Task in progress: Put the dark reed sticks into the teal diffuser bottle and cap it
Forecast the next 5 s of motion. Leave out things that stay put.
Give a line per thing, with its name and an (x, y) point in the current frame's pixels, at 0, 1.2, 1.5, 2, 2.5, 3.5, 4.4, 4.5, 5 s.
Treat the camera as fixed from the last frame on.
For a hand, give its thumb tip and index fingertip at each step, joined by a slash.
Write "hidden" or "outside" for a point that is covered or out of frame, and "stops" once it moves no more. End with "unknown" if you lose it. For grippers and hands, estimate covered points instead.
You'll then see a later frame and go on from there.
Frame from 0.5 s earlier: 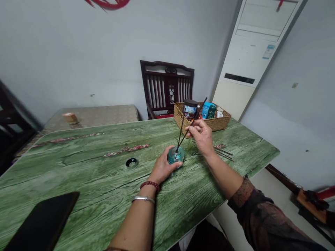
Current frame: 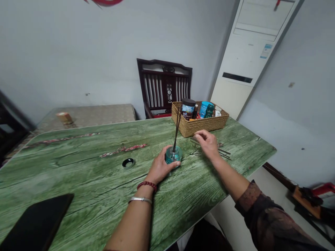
dark reed stick: (212, 152) (206, 153) (207, 138) (191, 123) (182, 141) stops
dark reed stick: (213, 149) (213, 149) (213, 149) (213, 149) (213, 149) (211, 149) (213, 125) (212, 121) (188, 123)
right hand: (196, 136)/(194, 136) (205, 152)/(204, 153) (206, 138)/(205, 136) (187, 127)/(190, 126) (188, 137)/(187, 137) (208, 149)/(208, 148) (211, 127)/(213, 128) (208, 123)/(210, 125) (186, 127)/(188, 129)

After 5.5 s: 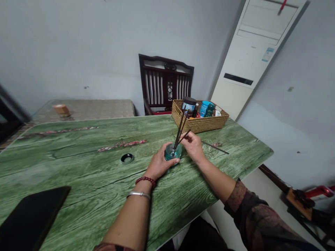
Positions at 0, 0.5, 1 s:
right hand: (180, 139)/(181, 140) (213, 141)/(211, 141) (209, 146)/(208, 145)

